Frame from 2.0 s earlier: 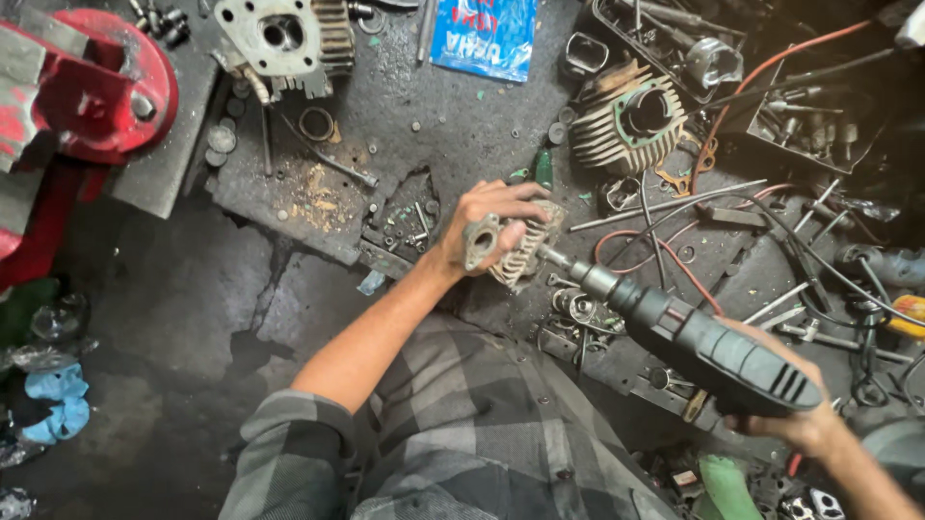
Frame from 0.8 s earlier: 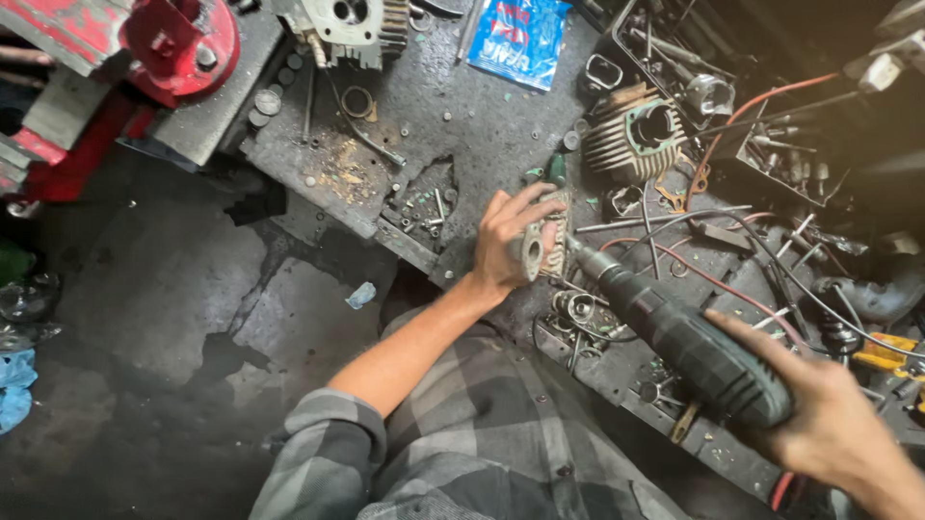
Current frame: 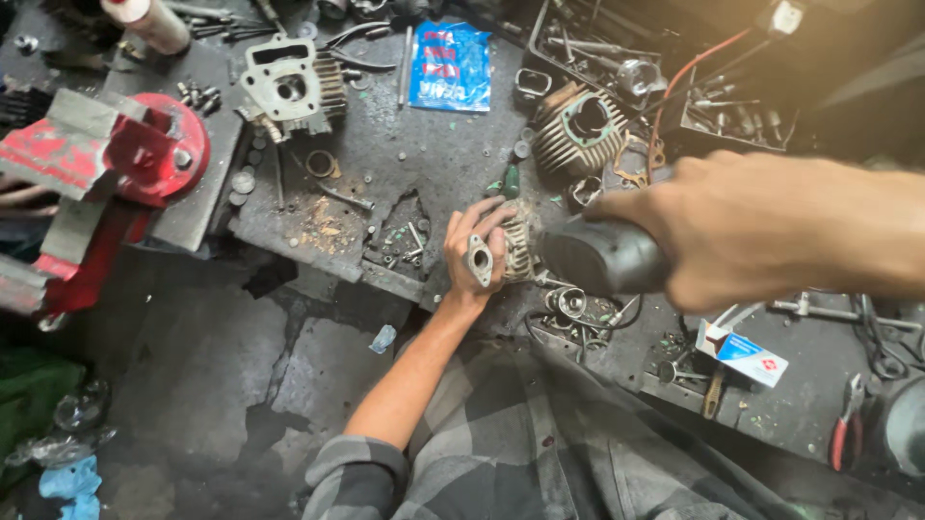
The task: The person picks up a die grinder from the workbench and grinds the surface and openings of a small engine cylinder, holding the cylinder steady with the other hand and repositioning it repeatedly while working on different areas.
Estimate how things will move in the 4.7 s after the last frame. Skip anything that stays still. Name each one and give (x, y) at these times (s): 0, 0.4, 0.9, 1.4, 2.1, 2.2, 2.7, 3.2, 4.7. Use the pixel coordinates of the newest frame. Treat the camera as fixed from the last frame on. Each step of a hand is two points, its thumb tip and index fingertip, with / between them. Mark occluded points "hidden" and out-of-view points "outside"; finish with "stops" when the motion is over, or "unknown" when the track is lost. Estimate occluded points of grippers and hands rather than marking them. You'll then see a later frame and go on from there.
grey corded drill grinder: (604, 257) (751, 276) (680, 256) (641, 323) (707, 373) (710, 375) (646, 362) (592, 252) (700, 372)
finned cylinder head with curved intake pipe: (512, 243) (526, 244) (526, 243) (526, 244) (515, 258) (509, 261) (492, 259) (493, 259) (497, 266)
left hand: (505, 230)/(513, 211) (517, 233)/(521, 214) (523, 233)/(524, 214) (521, 231)/(524, 215) (455, 220)/(492, 215) (447, 225)/(468, 209) (378, 191)/(421, 197) (400, 185)/(433, 201) (470, 300)/(455, 247)
right hand: (694, 276)/(604, 218) (811, 348)/(730, 231) (733, 321)/(666, 213) (731, 401)/(659, 292) (722, 466)/(716, 408) (731, 469)/(715, 414) (690, 450)/(682, 356) (703, 279)/(575, 216) (738, 473)/(746, 364)

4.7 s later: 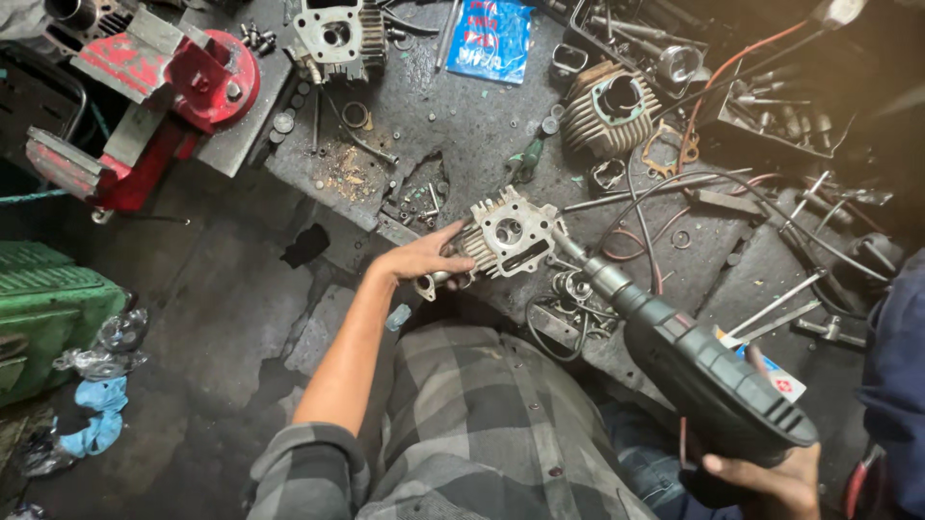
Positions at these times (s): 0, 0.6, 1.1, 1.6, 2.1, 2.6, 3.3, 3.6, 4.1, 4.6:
grey corded drill grinder: (694, 364) (623, 347) (598, 328) (609, 298) (539, 342) (534, 339) (598, 342) (578, 335) (582, 314) (488, 391)
finned cylinder head with curved intake pipe: (506, 235) (498, 194) (498, 189) (495, 190) (493, 189) (484, 187) (462, 221) stops
left hand: (474, 263)/(468, 213) (480, 247)/(465, 178) (472, 227)/(448, 166) (473, 228)/(446, 167) (472, 228)/(443, 170) (469, 228)/(430, 177) (436, 256)/(413, 202) (441, 256)/(420, 203) stops
right hand: (716, 469)/(746, 363) (636, 437)/(638, 377) (618, 415)/(631, 326) (634, 382)/(627, 278) (573, 431)/(559, 323) (560, 415)/(544, 333) (634, 421)/(633, 332) (616, 421)/(603, 321) (629, 397)/(593, 291) (513, 472)/(493, 378)

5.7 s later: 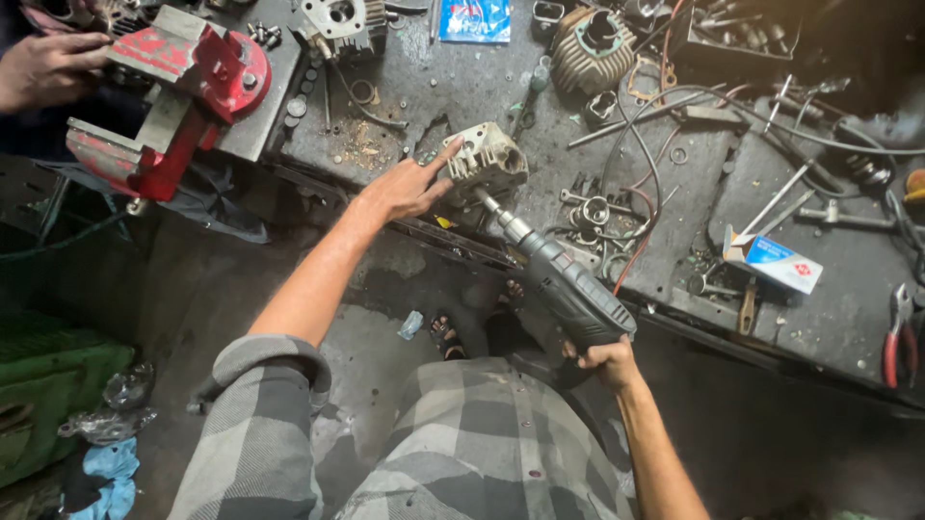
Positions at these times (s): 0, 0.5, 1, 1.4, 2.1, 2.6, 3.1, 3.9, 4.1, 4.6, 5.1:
grey corded drill grinder: (571, 289) (572, 274) (567, 273) (571, 278) (560, 280) (546, 288) stops
left hand: (450, 183)/(457, 134) (443, 182)/(454, 131) (437, 185)/(450, 129) (439, 184)/(452, 128) (442, 183)/(456, 128) (444, 183)/(455, 131) (461, 189)/(452, 138) stops
right hand: (592, 362)/(565, 325) (600, 345)/(570, 317) (599, 349)/(572, 321) (602, 351)/(573, 323) (578, 359)/(575, 283) (554, 345)/(572, 278) (558, 352)/(575, 283) (552, 351)/(575, 281) (560, 351)/(576, 281) (551, 340)/(578, 277) (564, 353)/(580, 278)

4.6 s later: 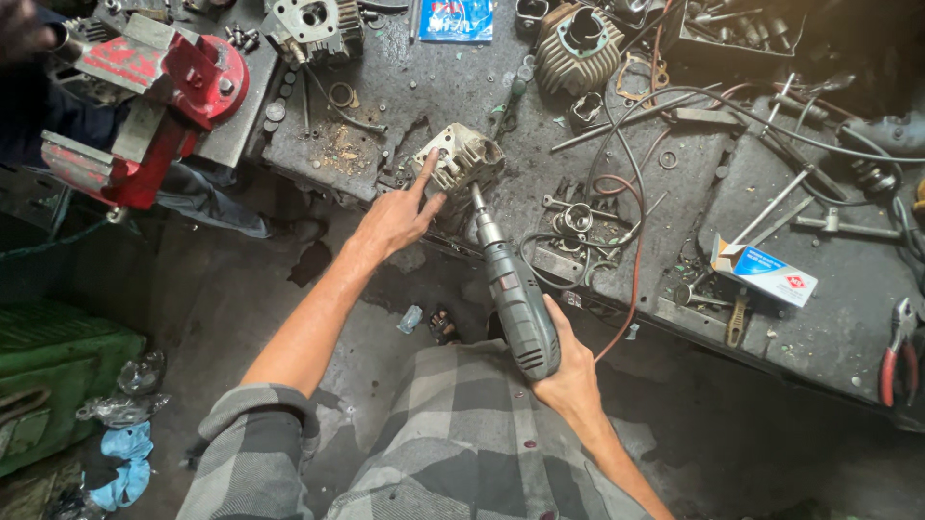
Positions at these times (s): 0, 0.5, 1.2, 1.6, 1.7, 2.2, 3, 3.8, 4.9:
grey corded drill grinder: (519, 308) (519, 306) (594, 308) (637, 319) (642, 320) (642, 319) (583, 289) (577, 291) (581, 266)
finned cylinder head with curved intake pipe: (460, 160) (460, 159) (452, 171) (466, 152) (499, 141) (489, 173) (472, 169) stops
left hand: (441, 198)/(429, 146) (442, 198)/(430, 145) (424, 233)/(396, 195) (445, 132)/(443, 116) (504, 138)/(508, 126) (517, 175)/(535, 145) (475, 138)/(484, 140) (475, 144)/(482, 136) (479, 144)/(486, 139)
right hand: (519, 355)/(547, 292) (533, 368)/(550, 293) (597, 392)/(609, 330) (628, 405)/(628, 348) (632, 401)/(634, 350) (635, 406)/(635, 360) (607, 361)/(610, 281) (593, 364)/(607, 286) (613, 336)/(606, 256)

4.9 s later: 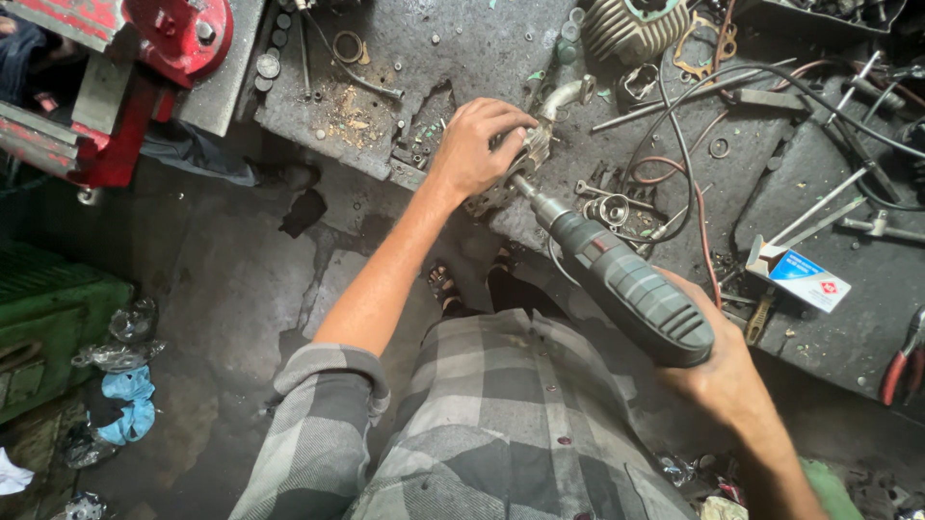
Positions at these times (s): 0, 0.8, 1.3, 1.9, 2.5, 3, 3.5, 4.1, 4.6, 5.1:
grey corded drill grinder: (629, 286) (580, 319) (580, 324) (618, 325) (595, 312) (621, 298) (628, 297) (628, 298) (624, 294) (614, 306)
right hand: (659, 367)/(658, 278) (603, 395)/(614, 298) (604, 399)/(616, 305) (626, 401)/(653, 332) (608, 387)/(625, 307) (636, 379)/(620, 346) (652, 380)/(630, 345) (654, 384)/(627, 340) (648, 381)/(625, 346) (629, 390)/(616, 353)

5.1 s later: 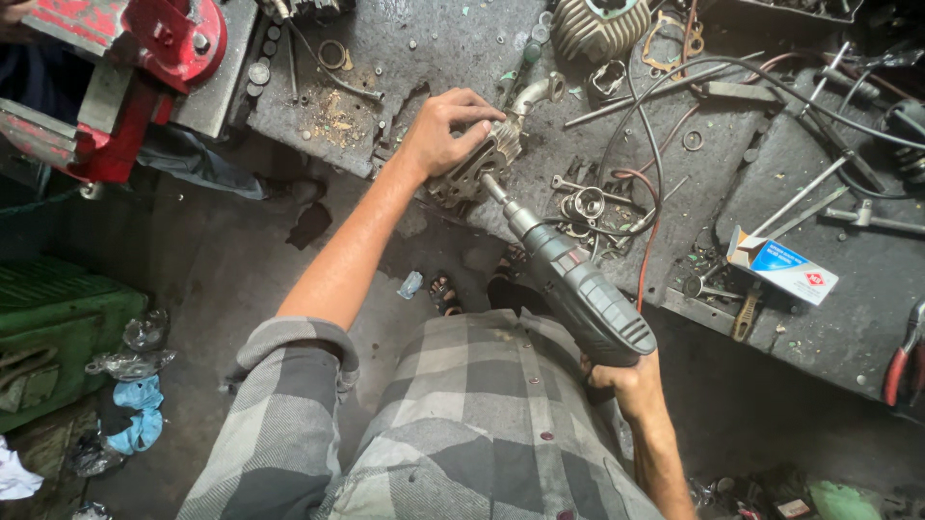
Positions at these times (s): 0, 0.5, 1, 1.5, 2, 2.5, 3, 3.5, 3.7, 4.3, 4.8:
grey corded drill grinder: (585, 293) (586, 293) (568, 295) (559, 285) (566, 296) (556, 300) (560, 300) (582, 300) (575, 308) (588, 300) (596, 303)
right hand: (600, 377)/(588, 341) (595, 374)/(591, 342) (575, 366)/(591, 293) (565, 356)/(584, 281) (576, 374)/(587, 290) (560, 359)/(586, 292) (566, 357)/(590, 292) (585, 367)/(620, 306) (587, 375)/(612, 308) (600, 375)/(608, 299) (617, 383)/(596, 348)

